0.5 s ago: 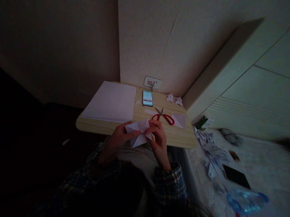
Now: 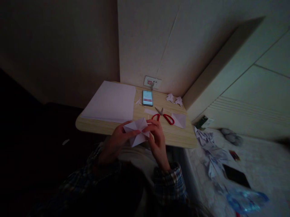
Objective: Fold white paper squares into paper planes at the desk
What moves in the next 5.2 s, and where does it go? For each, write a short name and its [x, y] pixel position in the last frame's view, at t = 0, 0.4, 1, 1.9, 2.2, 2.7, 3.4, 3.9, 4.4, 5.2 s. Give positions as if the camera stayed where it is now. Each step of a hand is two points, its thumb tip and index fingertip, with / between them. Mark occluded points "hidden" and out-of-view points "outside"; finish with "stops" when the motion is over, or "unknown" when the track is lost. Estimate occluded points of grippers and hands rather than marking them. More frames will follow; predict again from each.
folded white paper square: [137, 132] [134, 127] [135, 128] [136, 134] [138, 136] stops
left hand: [141, 130]/[138, 125] [137, 126]/[133, 122] [138, 128]/[132, 119] [140, 135]/[136, 129] [142, 137]/[137, 131] [141, 136]/[136, 131] [141, 134]/[136, 131] [141, 134]/[136, 131] [141, 135]/[138, 134] [141, 135]/[136, 132]
right hand: [148, 132]/[144, 133] [146, 130]/[146, 133] [148, 130]/[149, 134] [147, 132]/[147, 132] [147, 130]/[148, 134] [147, 131]/[148, 133] [146, 130]/[148, 131] [145, 130]/[147, 134] [141, 132]/[143, 137] [145, 130]/[144, 136]

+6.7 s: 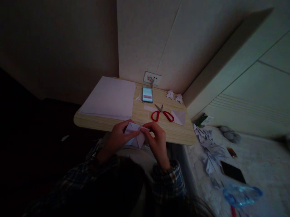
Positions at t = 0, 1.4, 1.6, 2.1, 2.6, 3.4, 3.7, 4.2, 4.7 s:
folded white paper square: [135, 135] [134, 131] [131, 128] [135, 130] [138, 135] [137, 132] [139, 133] [138, 134] [138, 135]
left hand: [140, 132]/[135, 130] [137, 127]/[135, 126] [135, 123]/[132, 122] [137, 127]/[134, 126] [142, 132]/[140, 129] [139, 129]/[136, 126] [140, 131]/[138, 126] [142, 133]/[139, 129] [142, 134]/[137, 134]
right hand: [142, 128]/[143, 129] [142, 131]/[142, 125] [136, 140]/[137, 126] [138, 137]/[139, 135] [149, 127]/[149, 132] [146, 129]/[147, 129] [150, 127]/[150, 131] [148, 128]/[148, 132] [147, 128]/[148, 130]

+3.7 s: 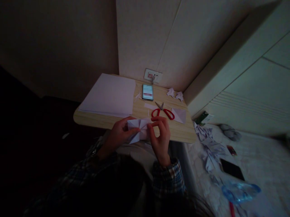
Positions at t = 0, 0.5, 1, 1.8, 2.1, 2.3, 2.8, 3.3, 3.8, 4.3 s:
folded white paper square: [139, 130] [138, 131] [138, 133] [137, 135] [137, 133] [138, 136] [137, 131] [136, 136] [134, 137] [137, 134]
left hand: [141, 129]/[138, 124] [142, 131]/[139, 126] [142, 131]/[137, 132] [141, 127]/[138, 132] [142, 131]/[139, 134] [144, 132]/[139, 135] [140, 127]/[136, 130] [139, 125]/[136, 127] [138, 125]/[136, 128] [143, 123]/[138, 125]
right hand: [150, 125]/[150, 128] [148, 125]/[148, 129] [147, 126]/[149, 128] [145, 127]/[148, 124] [144, 127]/[147, 127] [143, 127]/[145, 124] [143, 127]/[145, 133] [141, 128]/[145, 137] [139, 129]/[141, 138] [140, 125]/[139, 132]

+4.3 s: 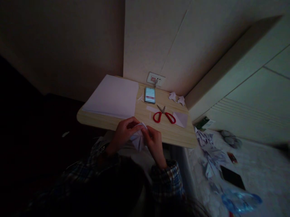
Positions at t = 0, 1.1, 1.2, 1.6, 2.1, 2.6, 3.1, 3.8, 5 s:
folded white paper square: [139, 137] [138, 120] [138, 120] [138, 121] [139, 124] [139, 123] [139, 125] [138, 123] [137, 125]
left hand: [145, 126]/[140, 128] [143, 118]/[139, 116] [142, 118]/[139, 116] [142, 119]/[138, 116] [142, 123]/[139, 117] [143, 121]/[140, 117] [142, 124]/[140, 118] [142, 121]/[139, 118] [139, 118]/[138, 119]
right hand: [142, 128]/[140, 135] [144, 116]/[143, 121] [144, 117]/[144, 123] [144, 117]/[145, 121] [145, 117]/[145, 122] [142, 118]/[143, 120] [144, 118]/[143, 122] [145, 117]/[145, 120] [144, 118]/[146, 124]

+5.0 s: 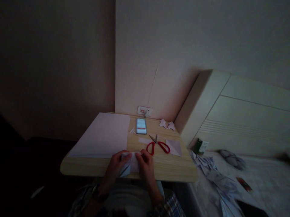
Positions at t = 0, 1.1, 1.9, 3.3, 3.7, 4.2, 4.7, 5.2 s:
folded white paper square: [130, 164] [131, 160] [131, 158] [130, 153] [128, 156] [129, 157] [129, 156] [128, 153]
left hand: [132, 154]/[131, 156] [133, 157]/[130, 155] [132, 155]/[130, 155] [130, 153]/[130, 150] [133, 155]/[132, 152] [133, 154]/[132, 153] [133, 155]/[132, 153] [129, 152]/[130, 149]
right hand: [137, 154]/[140, 160] [137, 153]/[137, 158] [135, 154]/[135, 156] [135, 155]/[138, 161] [135, 155]/[135, 160] [137, 154]/[137, 162] [137, 153]/[138, 162] [133, 158]/[136, 152]

